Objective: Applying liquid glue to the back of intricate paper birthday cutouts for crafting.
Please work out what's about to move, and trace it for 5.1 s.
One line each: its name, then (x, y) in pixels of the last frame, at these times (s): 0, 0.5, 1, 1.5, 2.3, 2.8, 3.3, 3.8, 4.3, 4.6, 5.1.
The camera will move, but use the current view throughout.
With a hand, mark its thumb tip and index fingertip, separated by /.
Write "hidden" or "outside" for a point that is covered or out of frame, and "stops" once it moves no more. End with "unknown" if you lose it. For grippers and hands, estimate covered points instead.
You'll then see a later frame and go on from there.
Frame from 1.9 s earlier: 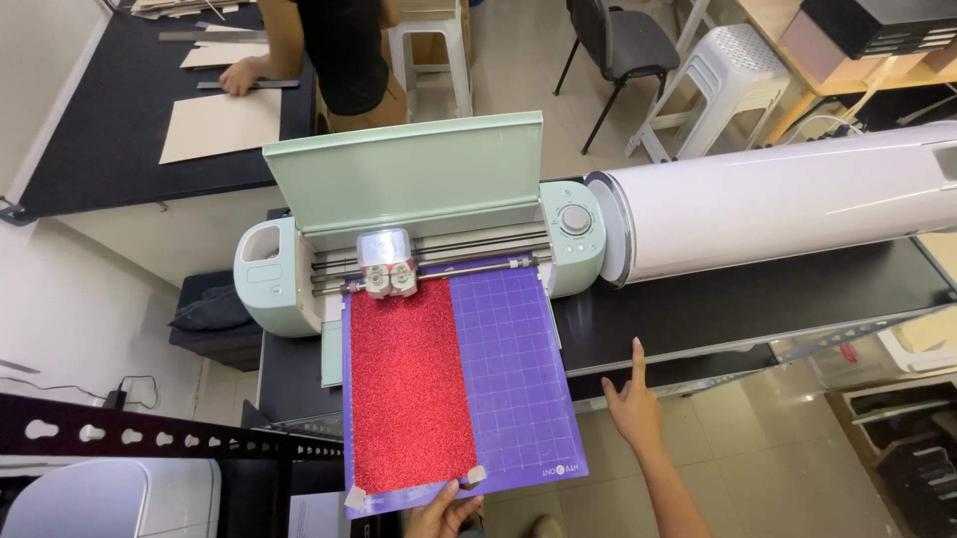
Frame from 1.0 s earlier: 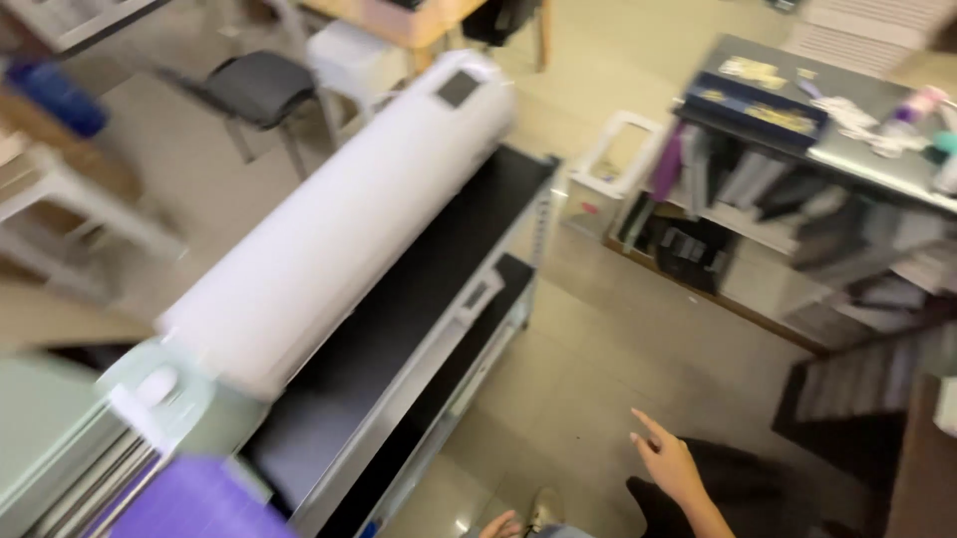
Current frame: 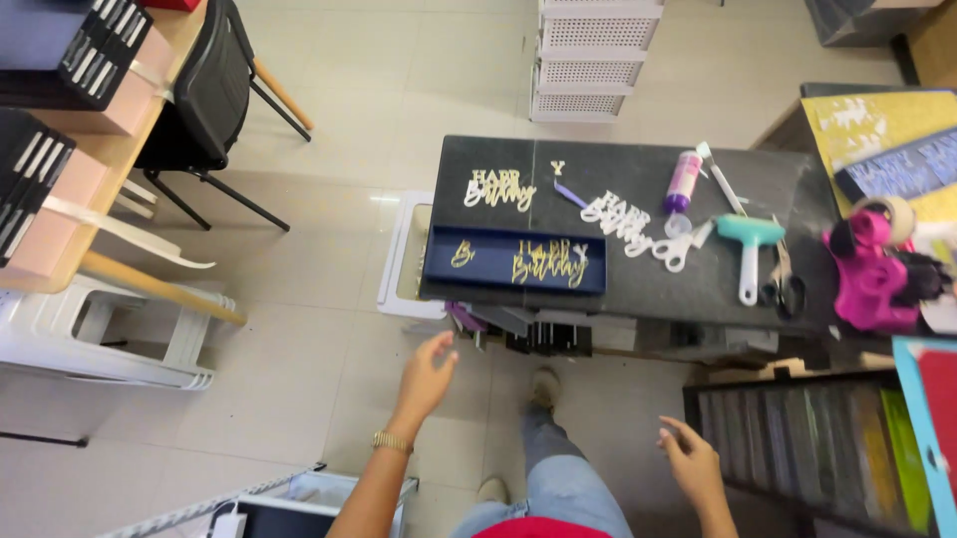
purple glue bottle: (682, 181) (682, 181) (682, 181) (682, 181) (682, 181) (682, 181) (682, 181) (682, 181) (683, 182) (702, 138) (696, 130)
gold lettering cutout with white back: (501, 188) (501, 188) (498, 186) (502, 177) (499, 169) (495, 169) (514, 175) (504, 168) (519, 172) (530, 140) (571, 92)
left hand: (453, 357)/(451, 335) (478, 258)/(466, 247) (487, 188)/(475, 156) (494, 185)/(487, 159) (495, 183)/(484, 161) (492, 155)/(499, 159) (510, 170)/(510, 162) (501, 160)/(494, 158) (513, 145)/(515, 145) (525, 112)/(530, 107) (568, 58)/(571, 39)
right hand: (665, 435)/(660, 423) (598, 201)/(596, 197) (503, 200)/(512, 168) (506, 172)/(508, 167) (501, 149)/(502, 151) (491, 150)/(495, 144) (518, 163)/(518, 170) (499, 149)/(505, 155) (657, 162)/(695, 176) (680, 128)/(689, 129) (661, 110)/(696, 55)

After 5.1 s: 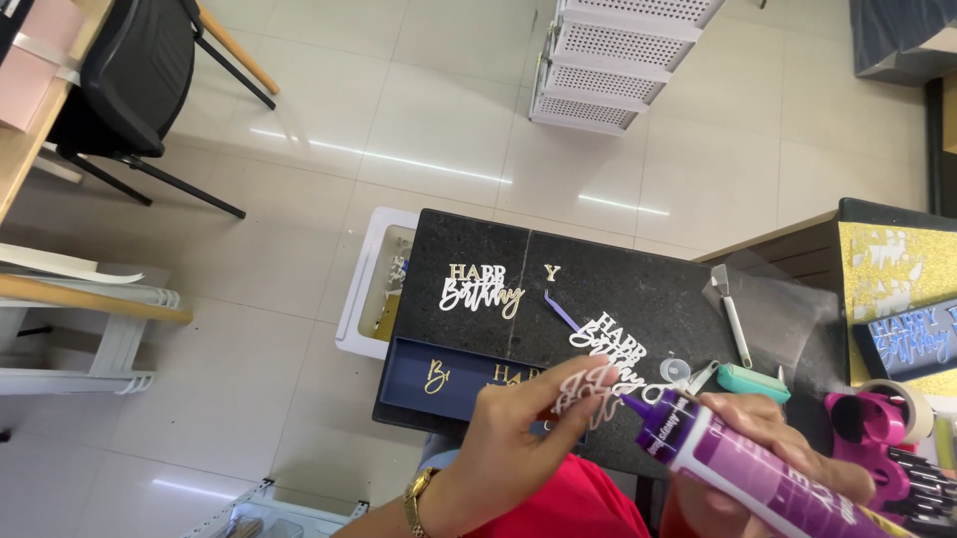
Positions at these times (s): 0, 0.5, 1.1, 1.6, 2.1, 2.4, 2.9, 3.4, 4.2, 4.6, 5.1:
purple glue bottle: (748, 472) (727, 470) (711, 475) (717, 474) (717, 466) (719, 464) (714, 475) (705, 476) (696, 467) (689, 470) (707, 473)
right hand: (713, 489)/(783, 444) (703, 510)/(783, 463) (679, 485)/(768, 466) (695, 526)/(791, 476) (691, 512)/(761, 447) (689, 513)/(784, 459) (685, 480)/(746, 438) (663, 494)/(762, 459) (656, 511)/(744, 465) (651, 500)/(757, 466) (676, 508)/(752, 450)

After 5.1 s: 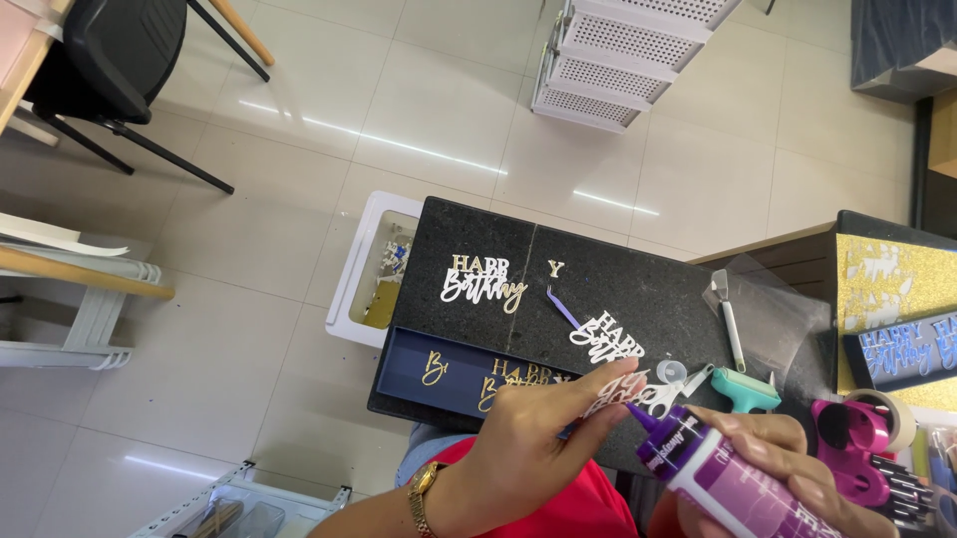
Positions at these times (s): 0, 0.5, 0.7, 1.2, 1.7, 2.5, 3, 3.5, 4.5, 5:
purple glue bottle: (721, 480) (712, 475) (718, 468) (719, 467) (702, 473) (708, 473) (695, 469) (696, 475) (674, 483) (695, 409)
gold lettering cutout with white back: (615, 393) (617, 394) (619, 394) (619, 391) (623, 390) (618, 391) (618, 389) (619, 389) (624, 390) (559, 343)
left hand: (620, 409)/(628, 361) (619, 410)/(632, 365) (620, 413)/(631, 365) (615, 408)/(630, 363) (613, 406)/(631, 361) (613, 409)/(626, 361) (612, 406)/(627, 359) (609, 406)/(624, 359) (607, 408)/(623, 360) (556, 335)/(567, 313)
right hand: (692, 514)/(775, 461) (684, 527)/(807, 482) (691, 503)/(810, 467) (686, 527)/(808, 473) (657, 502)/(781, 468) (672, 515)/(772, 465) (661, 506)/(773, 466) (662, 516)/(776, 482) (649, 523)/(758, 483) unknown

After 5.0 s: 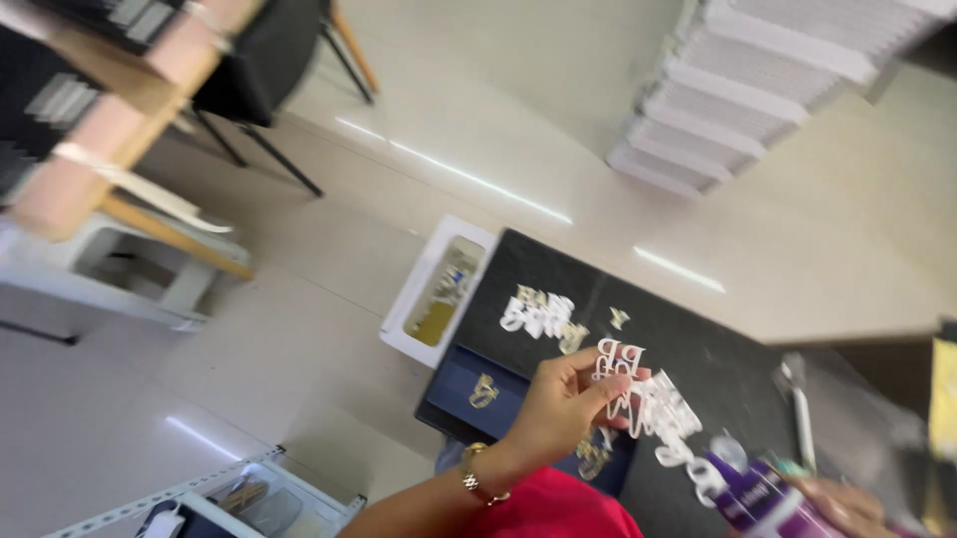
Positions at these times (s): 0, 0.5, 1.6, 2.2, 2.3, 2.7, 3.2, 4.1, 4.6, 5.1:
purple glue bottle: (754, 485) (764, 456) (727, 518) (725, 519) (724, 519) (731, 524) (738, 520) (744, 521) (748, 526) (758, 529)
gold lettering cutout with white back: (625, 384) (613, 353) (691, 416) (694, 419) (692, 418) (691, 418) (689, 416) stops
left hand: (624, 376)/(637, 358) (602, 369)/(615, 331) (661, 436)/(682, 403) stops

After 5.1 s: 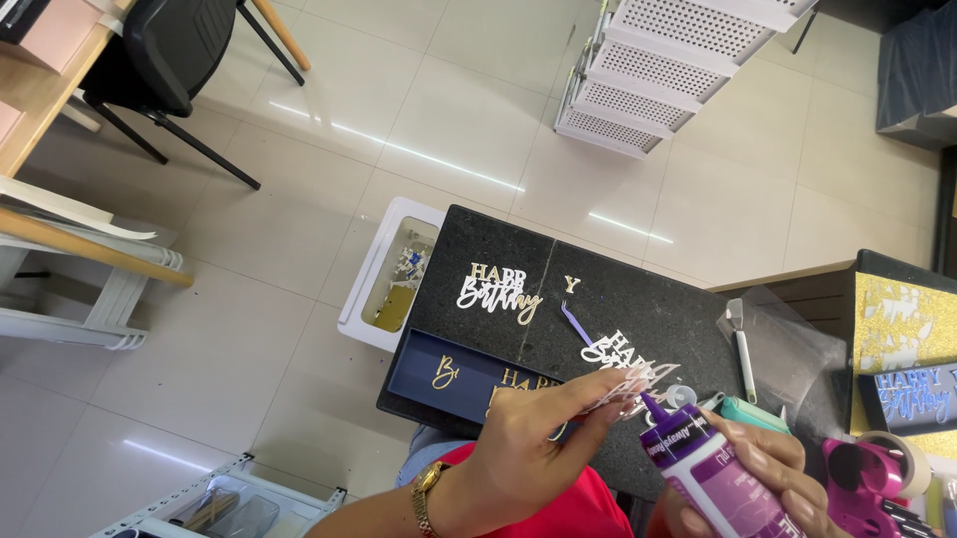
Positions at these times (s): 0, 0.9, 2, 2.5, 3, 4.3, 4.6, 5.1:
purple glue bottle: (713, 477) (697, 480) (711, 481) (743, 467) (723, 460) (739, 468) (724, 465) (737, 467)
gold lettering cutout with white back: (634, 386) (631, 382) (629, 382) (607, 373) stops
left hand: (613, 408)/(627, 372) (611, 404)/(623, 366) (612, 405)/(626, 370) (606, 404)/(605, 330) (602, 401)/(613, 341) (599, 402)/(607, 345) stops
right hand: (686, 498)/(768, 467) (665, 509)/(770, 489) (683, 510)/(774, 475) (734, 489)/(859, 497) (693, 473)/(776, 456) (721, 490)/(810, 476) (693, 474)/(780, 461) (710, 477)/(806, 476)

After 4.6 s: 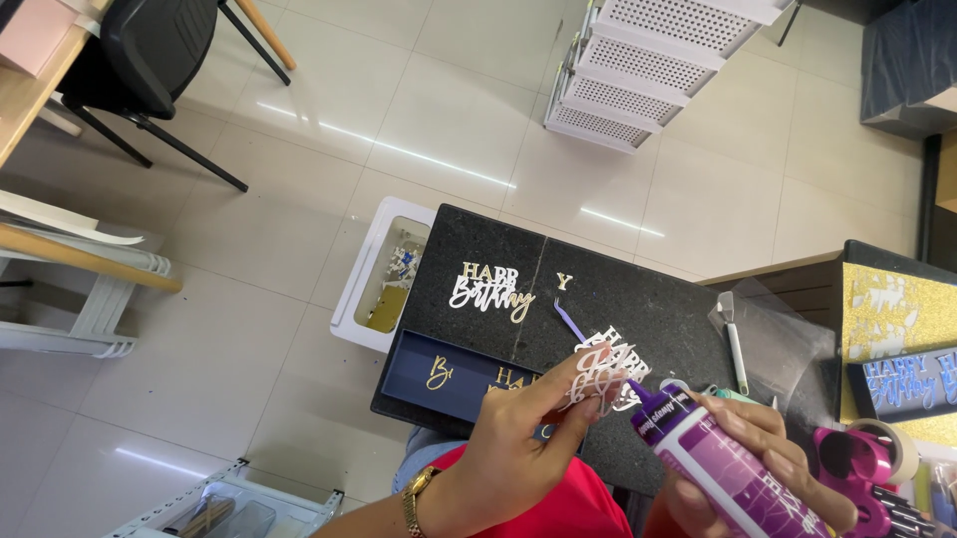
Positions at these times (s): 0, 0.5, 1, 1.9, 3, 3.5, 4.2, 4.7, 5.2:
purple glue bottle: (718, 462) (730, 464) (735, 462) (738, 466) (724, 471) (732, 473) (722, 366) (689, 375) (686, 330)
gold lettering cutout with white back: (603, 374) (604, 374) (604, 374) (605, 376) (599, 376) (586, 374) (460, 335) (468, 346) (531, 350)
left hand: (593, 405)/(601, 346) (592, 405)/(598, 348) (590, 404)/(600, 347) (590, 406)/(599, 351) (588, 405)/(591, 343) (583, 400)/(582, 334) (468, 368)/(456, 322) (472, 372)/(476, 340) (526, 378)/(536, 341)
right hand: (687, 472)/(773, 457) (704, 475)/(798, 471) (715, 475)/(800, 465) (718, 477)/(799, 467) (695, 485)/(786, 474) (744, 507)/(856, 508) (723, 364)/(714, 363) (667, 382)/(689, 392) (676, 342)/(701, 331)

